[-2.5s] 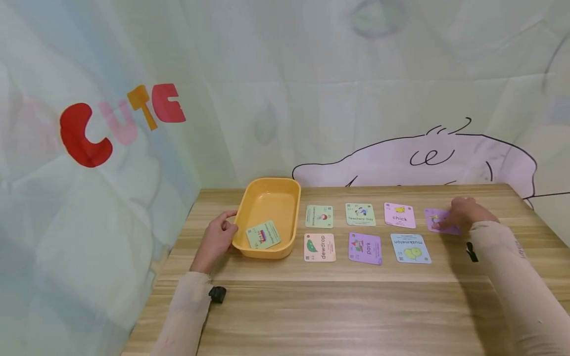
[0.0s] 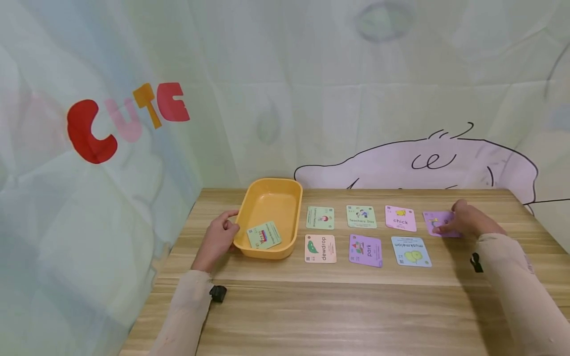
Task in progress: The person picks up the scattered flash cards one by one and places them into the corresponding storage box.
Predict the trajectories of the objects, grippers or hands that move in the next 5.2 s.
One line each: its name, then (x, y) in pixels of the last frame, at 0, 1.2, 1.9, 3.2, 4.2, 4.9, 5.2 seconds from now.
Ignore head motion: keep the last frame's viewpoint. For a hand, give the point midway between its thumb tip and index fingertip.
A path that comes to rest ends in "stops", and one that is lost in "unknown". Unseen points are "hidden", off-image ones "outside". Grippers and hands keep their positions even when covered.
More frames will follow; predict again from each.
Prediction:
purple flash card with orange picture: (441, 223) (444, 222) (443, 221) (437, 209) (412, 199) (391, 194) (382, 193)
right hand: (432, 221) (434, 216) (434, 212) (427, 201) (403, 191) (382, 185) (374, 185)

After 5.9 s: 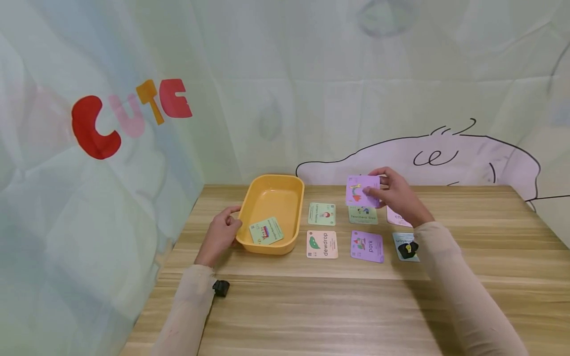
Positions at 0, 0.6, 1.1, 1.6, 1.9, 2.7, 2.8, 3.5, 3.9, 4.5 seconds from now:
purple flash card with orange picture: (363, 191) (342, 195) (325, 196) (306, 199) (291, 203) (272, 213) stops
right hand: (354, 183) (334, 187) (318, 189) (299, 192) (283, 195) (265, 205) stops

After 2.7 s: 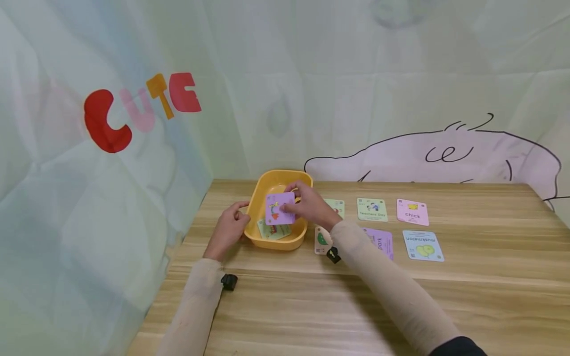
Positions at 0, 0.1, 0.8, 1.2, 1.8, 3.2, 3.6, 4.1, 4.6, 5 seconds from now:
purple flash card with orange picture: (281, 209) (281, 209) (282, 209) (282, 210) (282, 210) (276, 221) stops
right hand: (274, 200) (273, 201) (276, 202) (276, 203) (276, 202) (276, 203) (276, 203) (277, 202) (299, 213) (324, 220)

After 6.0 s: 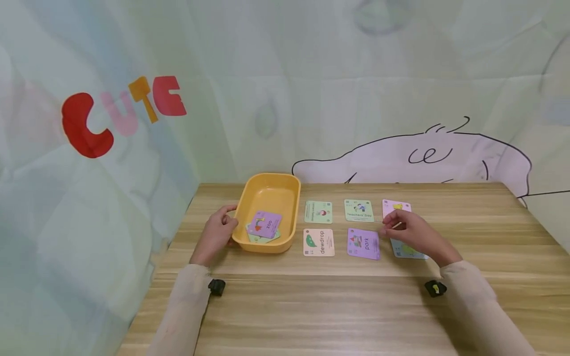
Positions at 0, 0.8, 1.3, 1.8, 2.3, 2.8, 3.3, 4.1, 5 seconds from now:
right hand: (370, 228) (390, 238) (392, 241) (395, 242) (397, 239) (394, 237) (395, 237) (393, 238) (388, 234)

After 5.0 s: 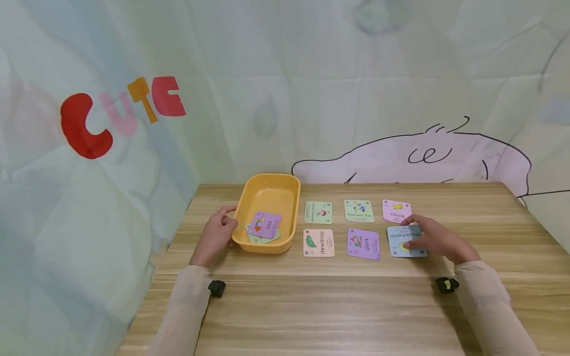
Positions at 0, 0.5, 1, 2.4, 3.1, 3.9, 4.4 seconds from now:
blue muskmelon flash card: (407, 241) (406, 239) (404, 235) (371, 219) (347, 215) (318, 212) (305, 212)
right hand: (388, 234) (388, 232) (386, 228) (354, 212) (331, 208) (304, 205) (290, 205)

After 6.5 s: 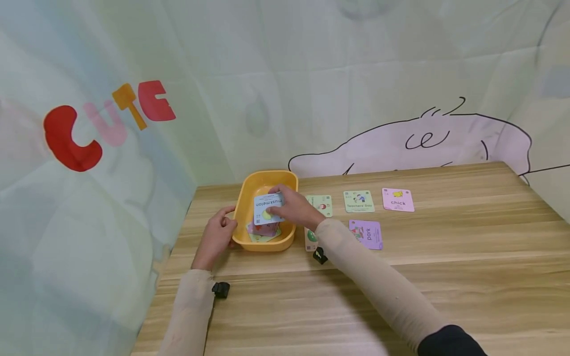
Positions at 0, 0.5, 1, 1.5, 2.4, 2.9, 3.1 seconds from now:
blue muskmelon flash card: (269, 209) (269, 208) (270, 209) (263, 227) stops
right hand: (259, 202) (259, 202) (259, 202) (258, 202) (280, 197) (305, 201) (317, 200)

